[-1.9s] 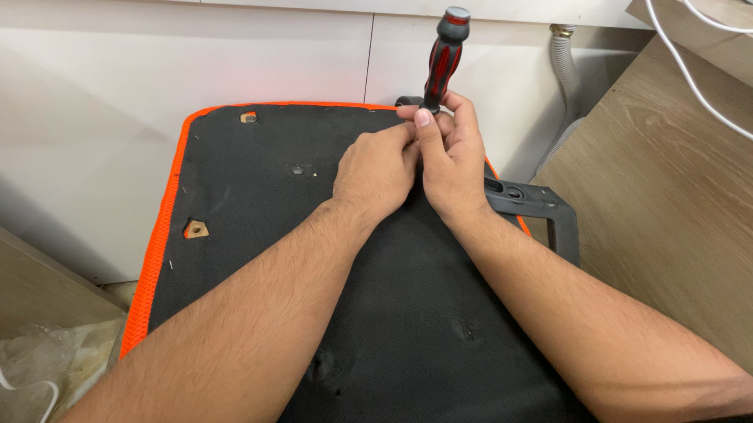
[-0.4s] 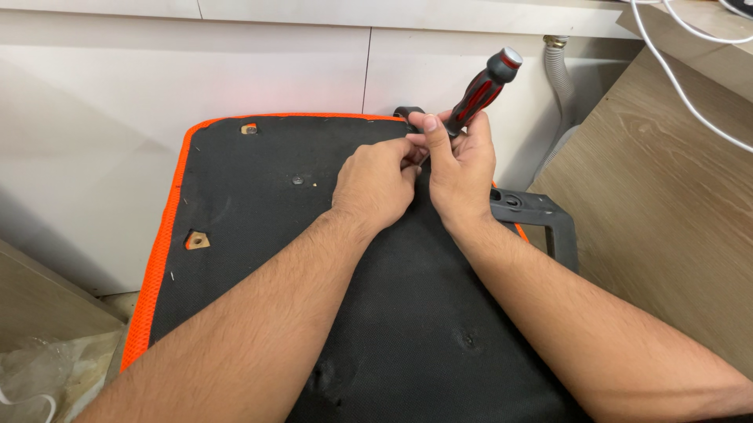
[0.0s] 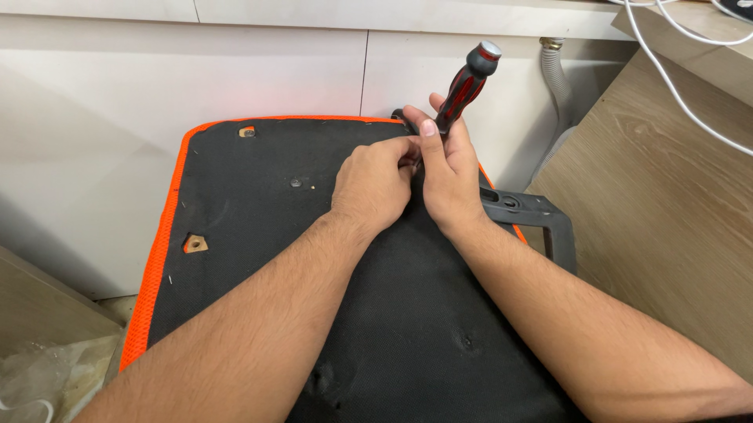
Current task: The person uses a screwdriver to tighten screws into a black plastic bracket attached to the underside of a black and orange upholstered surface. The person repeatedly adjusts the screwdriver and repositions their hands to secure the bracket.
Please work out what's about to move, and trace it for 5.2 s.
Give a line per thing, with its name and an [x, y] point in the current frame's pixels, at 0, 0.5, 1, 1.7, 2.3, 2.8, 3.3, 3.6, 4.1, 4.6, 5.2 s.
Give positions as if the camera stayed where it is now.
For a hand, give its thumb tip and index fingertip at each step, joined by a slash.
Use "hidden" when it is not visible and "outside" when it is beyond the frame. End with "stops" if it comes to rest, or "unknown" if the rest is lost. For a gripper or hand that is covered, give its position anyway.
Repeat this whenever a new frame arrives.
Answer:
red and black screwdriver: [458, 100] [437, 89] [462, 96] [457, 101] [435, 96] [357, 85] [361, 89] [363, 86] [368, 89] stops
left hand: [411, 167]/[418, 158] [406, 162]/[408, 163] [401, 184]/[407, 159] [422, 167]/[419, 162] [426, 145]/[415, 142] [389, 121]/[381, 132] [390, 125]/[384, 128] [392, 127]/[384, 136] stops
right hand: [430, 125]/[434, 97] [418, 129]/[436, 100] [453, 117]/[439, 108] [433, 122]/[421, 102] [439, 120]/[440, 95] [414, 168]/[426, 167] [406, 176]/[420, 176] [408, 177]/[419, 174] [413, 176]/[412, 173] [405, 176]/[416, 175] [409, 177]/[409, 174]

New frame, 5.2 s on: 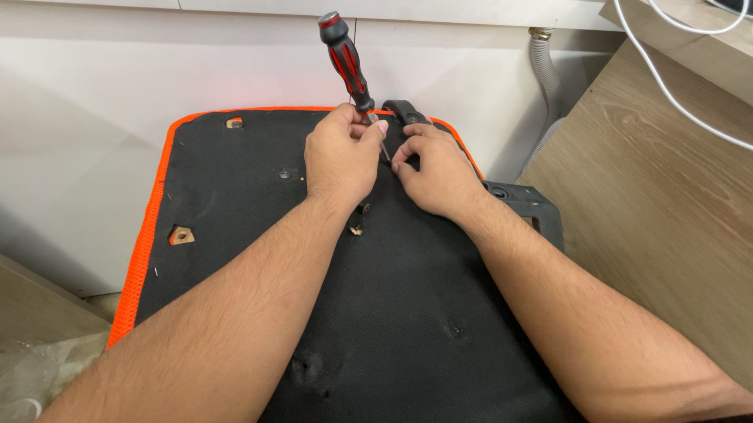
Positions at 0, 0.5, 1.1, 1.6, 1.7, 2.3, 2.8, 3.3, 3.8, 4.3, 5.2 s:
red and black screwdriver: [355, 83] [355, 87] [365, 85] [385, 88] [392, 89] [421, 95] [426, 94] [435, 75] [448, 69] [447, 76] [424, 76]
left hand: [381, 125]/[374, 133] [380, 127]/[373, 133] [388, 127]/[381, 125] [396, 133]/[390, 134] [399, 133]/[394, 130] [405, 157]/[400, 160] [396, 161]/[394, 156] [396, 158]/[394, 148] [403, 157]/[399, 142] [401, 159]/[397, 147] [396, 140]/[396, 144]
right hand: [398, 171]/[398, 168] [395, 171]/[405, 170] [414, 142]/[400, 137] [406, 145]/[401, 141] [411, 139]/[403, 132] [404, 117]/[406, 97] [400, 111]/[413, 84] [406, 94]/[419, 64] [422, 88]/[433, 54] [419, 94]/[434, 65] [409, 105]/[406, 74]

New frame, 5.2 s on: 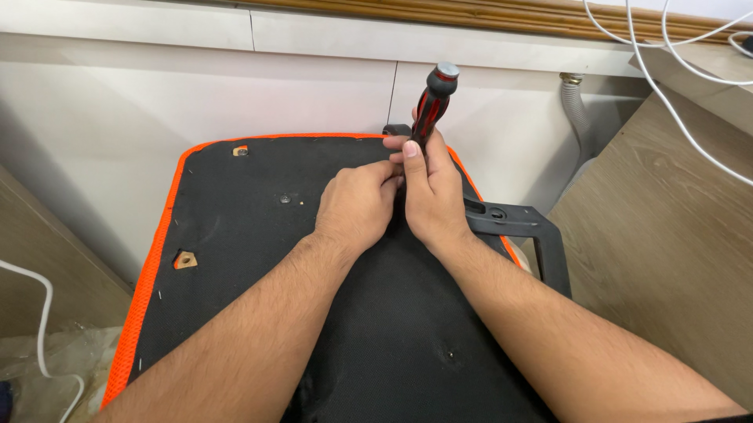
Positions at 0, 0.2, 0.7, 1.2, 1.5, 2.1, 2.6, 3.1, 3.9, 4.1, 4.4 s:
red and black screwdriver: [427, 119] [424, 118] [412, 112] [417, 116] [415, 116] [418, 115] [401, 110] [390, 103] [391, 114] [397, 110] [398, 117]
left hand: [397, 177]/[399, 180] [402, 171]/[405, 173] [396, 164]/[400, 165] [398, 170]/[401, 174] [395, 172]/[396, 176] [392, 175]/[393, 177] [389, 179]/[390, 178] [381, 179]/[385, 182] [386, 182]/[387, 179] [387, 187]/[385, 181] [387, 189]/[385, 179]
right hand: [411, 146]/[412, 115] [409, 142]/[408, 114] [402, 139]/[392, 121] [405, 139]/[394, 124] [402, 142]/[391, 128] [404, 143]/[409, 120] [398, 138]/[380, 133] [384, 116]/[402, 77] [406, 84]/[376, 106] [406, 57]/[394, 68] [419, 57]/[392, 75]

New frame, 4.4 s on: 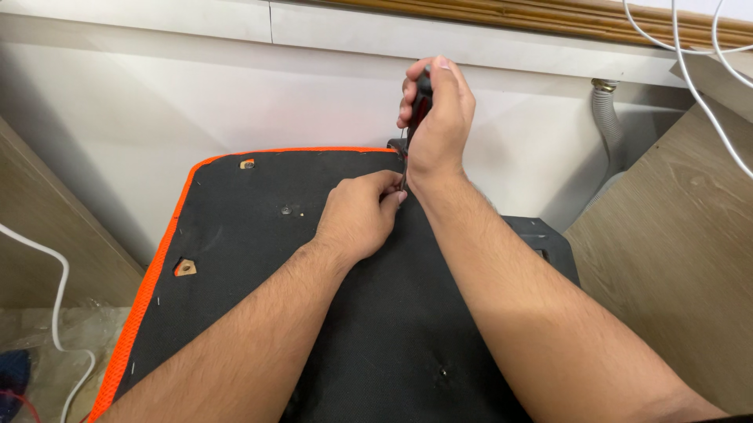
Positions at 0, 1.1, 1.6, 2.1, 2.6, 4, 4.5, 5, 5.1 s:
red and black screwdriver: [416, 121] [421, 119] [417, 122] [432, 124] stops
right hand: [442, 58]/[413, 77] [457, 49]/[427, 77] [455, 41]/[418, 82] [486, 66]/[438, 94] [486, 63]/[437, 95] [494, 65]/[439, 93] [483, 61]/[448, 87] [484, 53]/[447, 81] [486, 50]/[437, 84]

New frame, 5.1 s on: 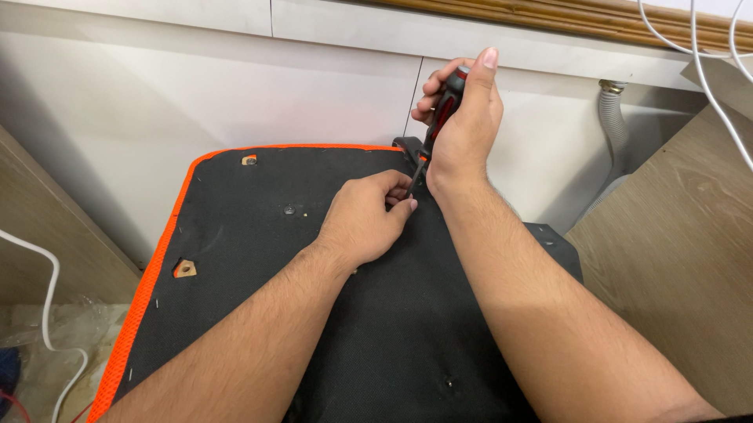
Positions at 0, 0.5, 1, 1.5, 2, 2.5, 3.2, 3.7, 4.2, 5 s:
red and black screwdriver: [441, 119] [442, 122] [438, 123] [438, 124] [433, 127] [431, 126] [435, 124] [442, 120] [444, 115] [427, 111]
right hand: [499, 49]/[446, 82] [500, 61]/[450, 83] [488, 59]/[445, 83] [496, 60]/[447, 82] [474, 54]/[447, 80] [475, 51]/[444, 84] [472, 56]/[447, 77] [498, 67]/[461, 81] [496, 51]/[448, 73] [475, 34]/[440, 59]

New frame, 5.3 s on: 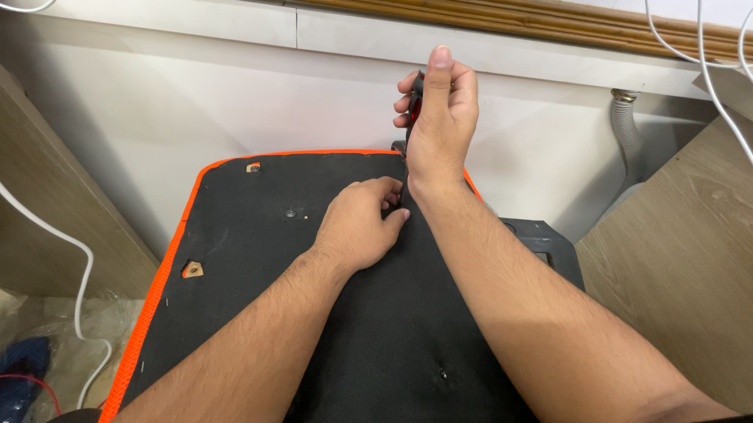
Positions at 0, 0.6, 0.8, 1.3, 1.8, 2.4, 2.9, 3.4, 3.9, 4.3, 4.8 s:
red and black screwdriver: [413, 121] [424, 120] [416, 124] [414, 133] [446, 134] [441, 135] [430, 132] [430, 134] [441, 136] stops
left hand: [405, 214]/[399, 192] [402, 206]/[402, 205] [397, 203]/[399, 205] [400, 210]/[402, 207] [408, 218]/[408, 200] stops
right hand: [448, 56]/[428, 74] [413, 128]/[404, 140] [402, 142]/[396, 153] [404, 157]/[414, 153] [424, 155]/[430, 151] [423, 154]/[430, 152] [415, 159]/[425, 155] [411, 157]/[422, 155] [419, 153]/[422, 153] [421, 156]/[427, 153] [426, 153]/[432, 151]

